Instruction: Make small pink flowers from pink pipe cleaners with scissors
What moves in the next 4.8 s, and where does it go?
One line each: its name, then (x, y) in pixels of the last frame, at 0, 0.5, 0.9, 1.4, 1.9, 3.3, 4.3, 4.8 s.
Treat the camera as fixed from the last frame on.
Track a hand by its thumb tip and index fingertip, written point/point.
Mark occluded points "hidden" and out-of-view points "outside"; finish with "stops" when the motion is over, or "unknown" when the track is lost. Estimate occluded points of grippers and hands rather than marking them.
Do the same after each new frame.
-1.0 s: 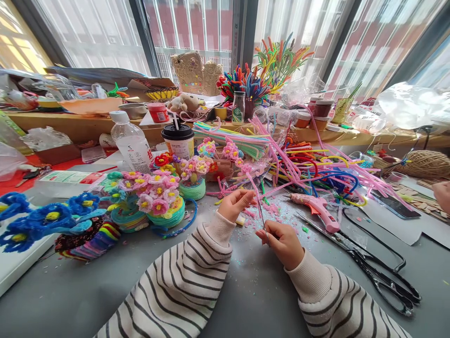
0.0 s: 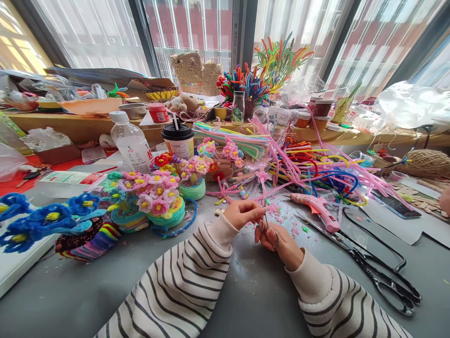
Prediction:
pink pipe cleaner flower with stem: (264, 192) (264, 191) (266, 188) (268, 190) (260, 188) (267, 194) (254, 191) (254, 188)
right hand: (268, 229)/(258, 244) (267, 226)/(262, 245) (263, 227)/(268, 244) (268, 226)/(263, 243) (261, 225)/(265, 243) (273, 223)/(261, 237) (261, 224)/(268, 241) (263, 225)/(268, 243)

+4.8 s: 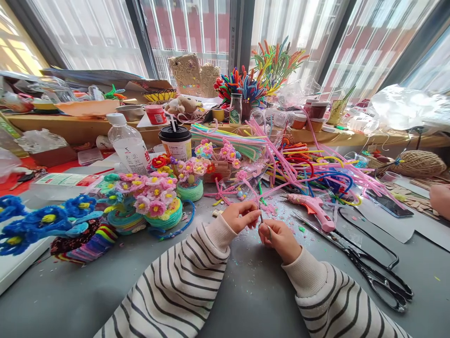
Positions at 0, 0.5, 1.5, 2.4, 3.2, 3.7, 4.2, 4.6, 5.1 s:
pink pipe cleaner flower with stem: (250, 189) (261, 192) (253, 190) (255, 195) (255, 195) (256, 196) (256, 196) (255, 196) (261, 195)
left hand: (264, 212)/(257, 221) (264, 216)/(258, 225) (260, 211)/(255, 219) (261, 214)/(254, 221) (260, 215)/(254, 222) (260, 217)/(253, 224) (260, 219)/(252, 225) (260, 221)/(253, 228) (260, 225)/(252, 231)
right hand: (260, 225)/(265, 243) (267, 222)/(259, 242) (257, 224)/(262, 245) (258, 224)/(260, 245) (258, 224)/(263, 243) (260, 222)/(262, 243) (263, 218)/(264, 243) (267, 214)/(268, 240) (272, 210)/(271, 237)

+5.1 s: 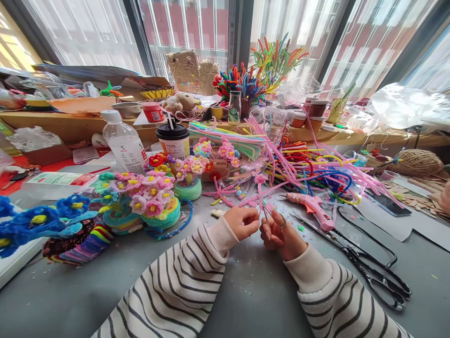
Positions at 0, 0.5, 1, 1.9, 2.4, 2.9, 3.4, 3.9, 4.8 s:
pink pipe cleaner flower with stem: (260, 194) (257, 192) (256, 192) (244, 195) (246, 196) (243, 194) (244, 194) (247, 195) (249, 196)
small metal scissors: (267, 220) (262, 219) (264, 219) (256, 230) stops
left hand: (259, 225)/(251, 231) (258, 215)/(253, 223) (260, 219)/(254, 227) (244, 192)/(244, 194) (248, 196)/(246, 198) (244, 192)/(243, 192) (243, 191)/(243, 193) (248, 194)/(246, 196) (249, 198)/(249, 198)
right hand: (271, 209)/(271, 237) (265, 220)/(256, 239) (262, 221)/(264, 240) (253, 240)/(264, 251) (258, 246)/(255, 254) (249, 237)/(266, 246) (254, 239)/(260, 249) (250, 239)/(265, 247) (251, 240)/(261, 250)

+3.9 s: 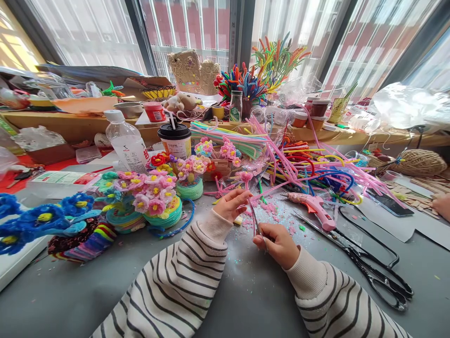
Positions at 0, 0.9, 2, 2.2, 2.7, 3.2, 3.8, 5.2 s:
pink pipe cleaner flower with stem: (248, 194) (250, 195) (251, 199) (253, 199) (246, 197) (246, 196) (238, 193) (267, 183)
small metal scissors: (258, 229) (258, 229) (265, 219) (263, 220) (267, 215) (256, 236) (251, 236) (261, 226)
left hand: (249, 194)/(248, 195) (250, 197)/(251, 197) (255, 199)/(252, 200) (254, 200)/(253, 197) (250, 195)/(245, 197) (249, 194)/(244, 194) (241, 189)/(236, 192) (262, 208)/(255, 214)
right hand: (252, 238)/(267, 246) (253, 239)/(262, 249) (253, 227)/(252, 235) (255, 227)/(253, 238) (258, 220)/(262, 235) (246, 244)/(259, 251) (244, 241)/(261, 253) (264, 230)/(253, 243)

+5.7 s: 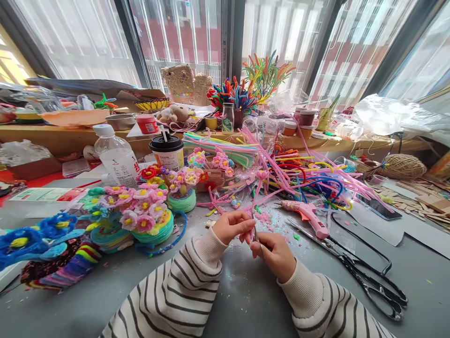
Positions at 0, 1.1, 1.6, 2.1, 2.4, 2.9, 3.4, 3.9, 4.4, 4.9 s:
pink pipe cleaner flower with stem: (257, 192) (253, 194) (249, 194) (256, 198) (243, 201) (251, 201) (250, 202) stops
left hand: (257, 222)/(250, 229) (259, 223)/(252, 232) (256, 219)/(248, 226) (252, 220)/(245, 226) (254, 227)/(245, 231) (253, 222)/(243, 228) (252, 223)/(243, 232) stops
right hand: (250, 243)/(258, 260) (252, 237)/(258, 258) (248, 238)/(262, 255) (253, 240)/(251, 259) (247, 241)/(259, 257) (252, 236)/(256, 259) (254, 234)/(245, 263) (250, 237)/(248, 266) (247, 239)/(249, 262) (250, 240)/(243, 267)

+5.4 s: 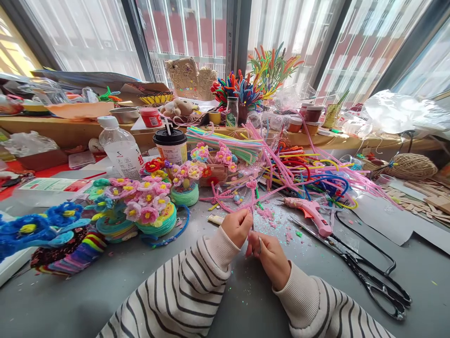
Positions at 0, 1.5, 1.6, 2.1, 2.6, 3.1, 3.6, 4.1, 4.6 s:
left hand: (252, 215)/(246, 228) (255, 222)/(248, 235) (257, 224)/(250, 237) (257, 223)/(249, 235) (258, 219)/(254, 231) (255, 221)/(248, 232) (253, 221)/(245, 230) (252, 213)/(247, 227) (253, 221)/(247, 231)
right hand: (252, 233)/(246, 259) (257, 230)/(251, 254) (258, 230)/(252, 254) (255, 235)/(261, 256) (262, 235)/(253, 254) (255, 236)/(255, 257) (250, 237)/(261, 259) (251, 238)/(263, 257) (254, 240)/(255, 258)

